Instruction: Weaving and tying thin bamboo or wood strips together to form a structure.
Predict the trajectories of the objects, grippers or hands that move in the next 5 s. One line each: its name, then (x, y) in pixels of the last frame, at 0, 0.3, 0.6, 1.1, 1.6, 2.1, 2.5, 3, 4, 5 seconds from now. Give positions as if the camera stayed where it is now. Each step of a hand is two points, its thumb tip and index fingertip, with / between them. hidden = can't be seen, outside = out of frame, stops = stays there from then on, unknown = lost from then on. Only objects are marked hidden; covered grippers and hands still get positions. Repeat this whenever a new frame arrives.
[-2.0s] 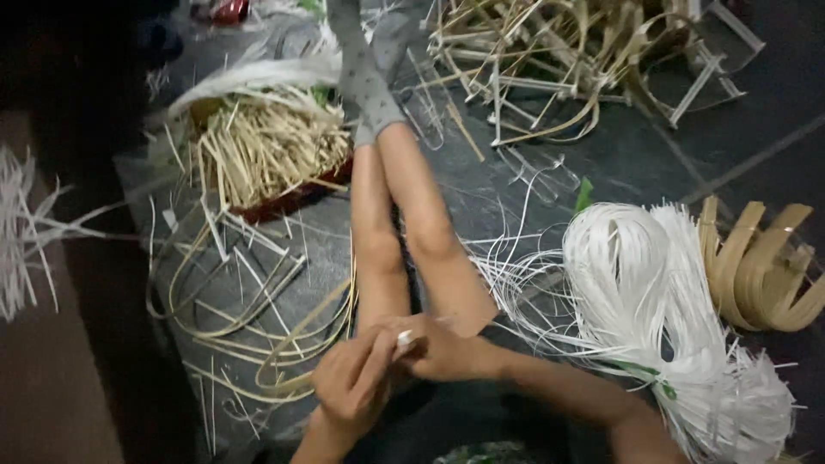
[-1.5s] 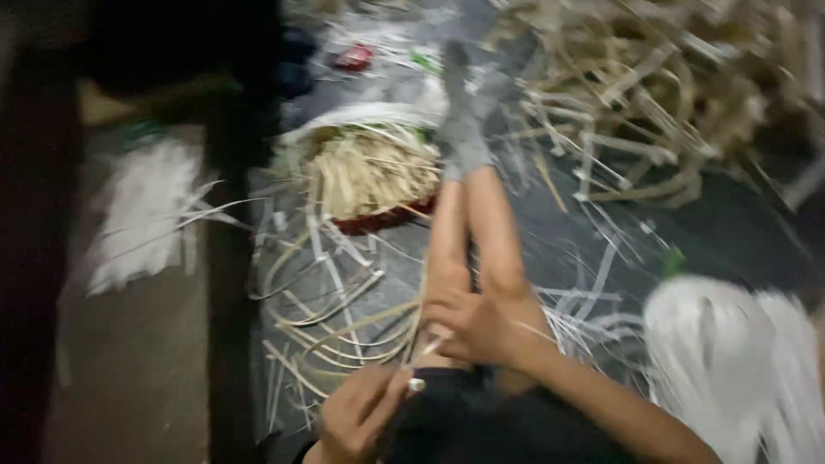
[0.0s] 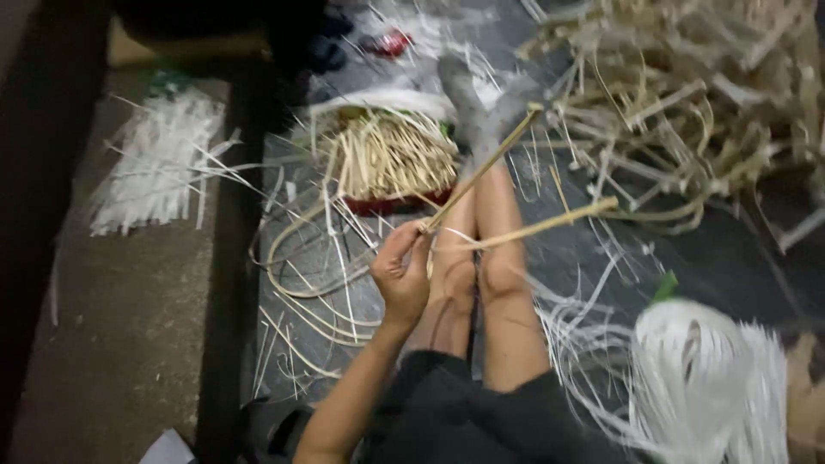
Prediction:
bent bamboo strip frame: (470, 222) (495, 241) (495, 260) (492, 266) (492, 278) (490, 272) (493, 262) (492, 270) (487, 277) (486, 269)
white binding strip: (456, 235) (478, 280) (455, 300) (465, 311) (491, 265) (454, 328) (459, 304) (516, 256) (482, 267) (469, 301)
left hand: (420, 233)/(421, 222) (445, 283)/(446, 270) (446, 302)/(449, 288) (456, 326)/(461, 313) (439, 313)/(442, 298) (437, 318)/(445, 301) (453, 326)/(458, 311) (438, 311)/(441, 296) (448, 317)/(450, 299) (465, 324)/(460, 302)
right hand: (738, 295)/(726, 264) (511, 299)/(514, 270) (483, 309)/(479, 298) (469, 294)/(477, 286) (560, 230)/(561, 224) (464, 341)/(466, 329) (459, 291)/(466, 283) (576, 225)/(579, 217) (526, 245)/(528, 236) (471, 284)/(485, 287)

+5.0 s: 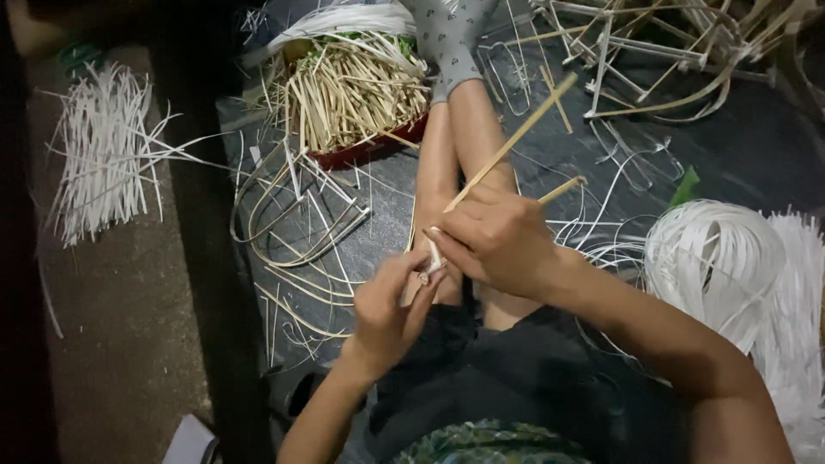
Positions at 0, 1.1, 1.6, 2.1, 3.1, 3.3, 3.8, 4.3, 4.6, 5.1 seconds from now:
bent bamboo strip frame: (451, 213) (423, 185) (454, 303) (411, 271) (352, 201) (370, 221) (387, 232) (400, 242) (434, 274) (418, 253)
white binding strip: (436, 254) (423, 249) (419, 251) (404, 252) (397, 279) (404, 295) (403, 324) (414, 318) (419, 239) (421, 237)
left hand: (437, 278)/(426, 256) (405, 238)/(402, 219) (380, 337)/(380, 320) (360, 329)/(360, 306) (348, 251)/(343, 238) (362, 262)/(355, 251) (352, 286)/(346, 269) (361, 294)/(357, 276) (371, 334)/(374, 308) (361, 327)/(361, 299)
right hand: (434, 235)/(451, 234) (444, 274)/(438, 265) (436, 200)/(428, 196) (424, 191)/(421, 193) (600, 247)/(579, 267) (523, 277)/(514, 277) (452, 370)/(446, 365) (456, 245)/(449, 235) (437, 198)/(441, 206) (441, 233)/(448, 238)

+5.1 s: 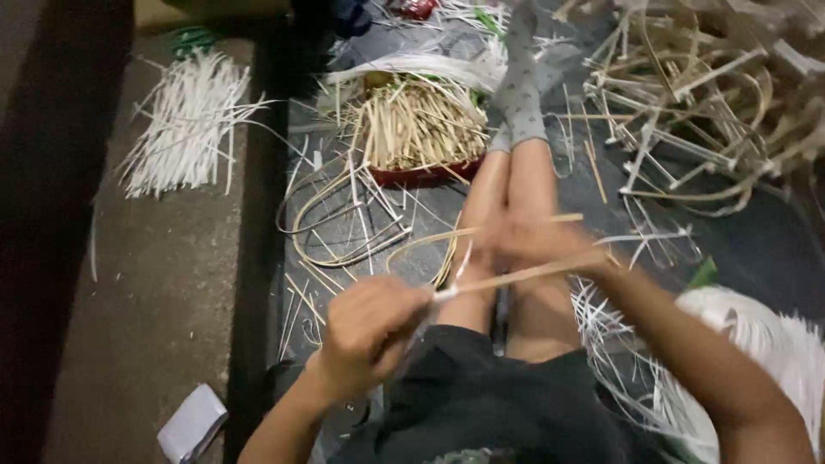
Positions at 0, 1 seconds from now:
bent bamboo strip frame: (483, 264) (455, 246)
white binding strip: (463, 264) (429, 327)
left hand: (413, 323)/(426, 294) (404, 291)/(410, 263)
right hand: (484, 263)/(486, 271) (442, 366)/(467, 399)

